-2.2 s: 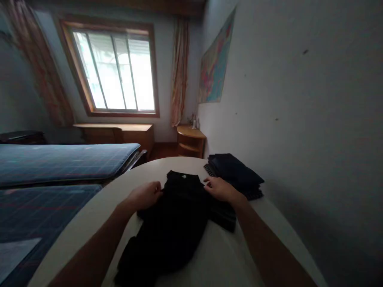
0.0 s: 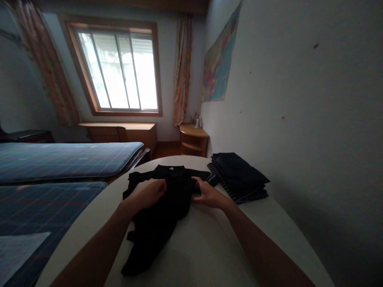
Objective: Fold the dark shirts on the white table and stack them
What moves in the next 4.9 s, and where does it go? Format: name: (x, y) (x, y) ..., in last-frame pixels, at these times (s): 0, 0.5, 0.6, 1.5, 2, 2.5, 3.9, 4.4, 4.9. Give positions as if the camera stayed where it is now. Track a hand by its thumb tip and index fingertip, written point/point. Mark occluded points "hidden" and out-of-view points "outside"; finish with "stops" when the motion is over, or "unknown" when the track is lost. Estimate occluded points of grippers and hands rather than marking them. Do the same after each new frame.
black polo shirt with striped cuff: (164, 206) (165, 204) (173, 196) (177, 193) (178, 188) (186, 192) (181, 223) (176, 221) (169, 220)
left hand: (161, 193)/(163, 192) (169, 193)/(164, 190) (171, 213)/(169, 200) (160, 180)/(161, 178) (177, 208)/(175, 184) (181, 189)/(181, 185) (150, 189)/(148, 180) (129, 174)/(129, 169) unknown
right hand: (192, 200)/(190, 179) (182, 203)/(179, 192) (186, 192)/(183, 185) (198, 178)/(198, 174) (194, 190)/(188, 189) (192, 180)/(188, 178) outside unknown

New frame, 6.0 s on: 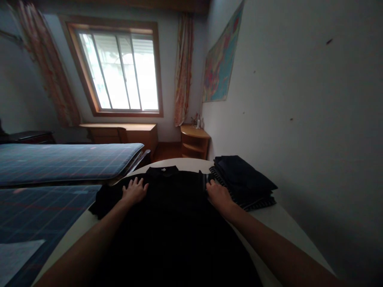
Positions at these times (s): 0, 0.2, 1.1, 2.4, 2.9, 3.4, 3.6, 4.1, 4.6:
black polo shirt with striped cuff: (171, 225) (169, 223) (174, 215) (175, 229) (173, 227) (173, 225) (173, 225) (170, 227) (170, 228)
left hand: (147, 184)/(142, 179) (145, 183)/(138, 179) (163, 180)/(157, 173) (134, 203)/(131, 197) (121, 200)/(119, 193) (122, 199)/(121, 193) (122, 195)/(120, 190) (120, 196)/(115, 190) (117, 199)/(118, 190)
right hand: (213, 189)/(209, 189) (212, 175)/(209, 176) (193, 181)/(198, 175) (207, 216)/(205, 204) (231, 215)/(234, 218) (229, 205)/(230, 203) (227, 205)/(227, 199) outside outside

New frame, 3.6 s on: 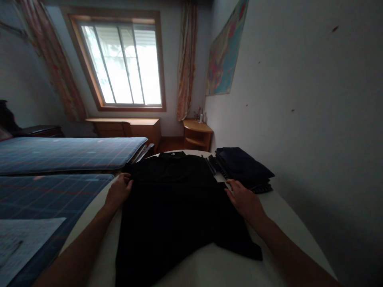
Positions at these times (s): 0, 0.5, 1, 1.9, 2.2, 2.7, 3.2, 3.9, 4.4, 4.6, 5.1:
left hand: (131, 180)/(129, 176) (130, 181)/(125, 176) (127, 183)/(127, 176) (156, 191)/(154, 189) (158, 193)/(156, 189) (157, 189)/(154, 186) (166, 202)/(169, 192) unknown
right hand: (227, 189)/(226, 185) (215, 250)/(208, 251) (227, 253)/(222, 253) (206, 222)/(205, 227) (188, 261)/(184, 245) outside unknown

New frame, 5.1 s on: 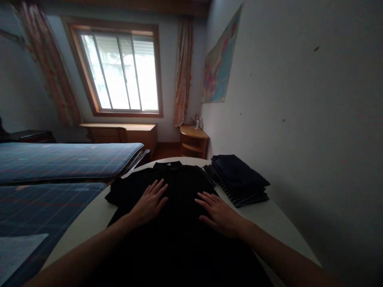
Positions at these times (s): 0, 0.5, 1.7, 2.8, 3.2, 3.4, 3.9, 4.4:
black polo shirt with striped cuff: (175, 220) (167, 216) (170, 210) (175, 212) stops
left hand: (165, 200)/(167, 186) (135, 182)/(127, 178) (148, 176)/(142, 171) (183, 182)/(181, 174) (180, 178)/(180, 170) (179, 178)/(181, 168) (180, 181)/(183, 179) (178, 178)/(181, 176)
right hand: (199, 218)/(195, 201) (190, 186)/(192, 177) (200, 171)/(201, 170) (203, 170)/(204, 167) (193, 171)/(192, 163) (185, 179)/(183, 171) (194, 186)/(192, 184) (196, 180)/(199, 179)

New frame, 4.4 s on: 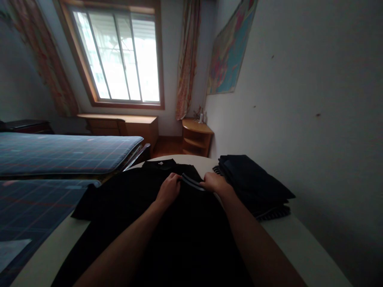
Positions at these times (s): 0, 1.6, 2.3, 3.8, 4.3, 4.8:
left hand: (179, 181)/(183, 179) (186, 187)/(186, 182) (184, 185)/(183, 182) (186, 187)/(187, 182) (183, 185)/(181, 180) (192, 193)/(190, 181)

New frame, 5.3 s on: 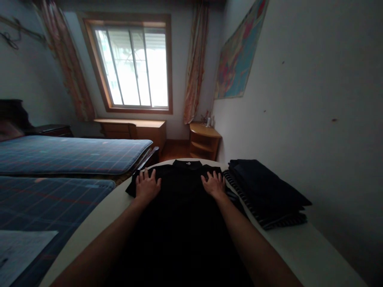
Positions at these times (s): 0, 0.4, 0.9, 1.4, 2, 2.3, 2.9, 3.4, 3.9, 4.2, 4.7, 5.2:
black polo shirt with striped cuff: (181, 223) (177, 222) (177, 223) (178, 223) (178, 224) (177, 225) (183, 225) (188, 243) (188, 228) (185, 225) (184, 222) (186, 219)
left hand: (159, 179)/(154, 171) (134, 178)/(128, 175) (127, 173)/(123, 172) (160, 189)/(164, 184) (146, 195)/(149, 195) (142, 189)/(141, 187) (144, 187)/(142, 181) (165, 193)/(165, 186) (167, 206)/(169, 205) (167, 208)/(171, 206) (166, 206)/(171, 200) (171, 209)/(175, 208)
right hand: (202, 177)/(208, 173) (197, 179)/(200, 171) (177, 204)/(175, 187) (177, 203)/(175, 189) (178, 202)/(176, 186) (176, 204)/(174, 191) outside/(171, 262) (174, 216)/(174, 204) (169, 179)/(166, 178) (160, 181)/(165, 175) (177, 170)/(177, 166) (179, 166)/(179, 164)

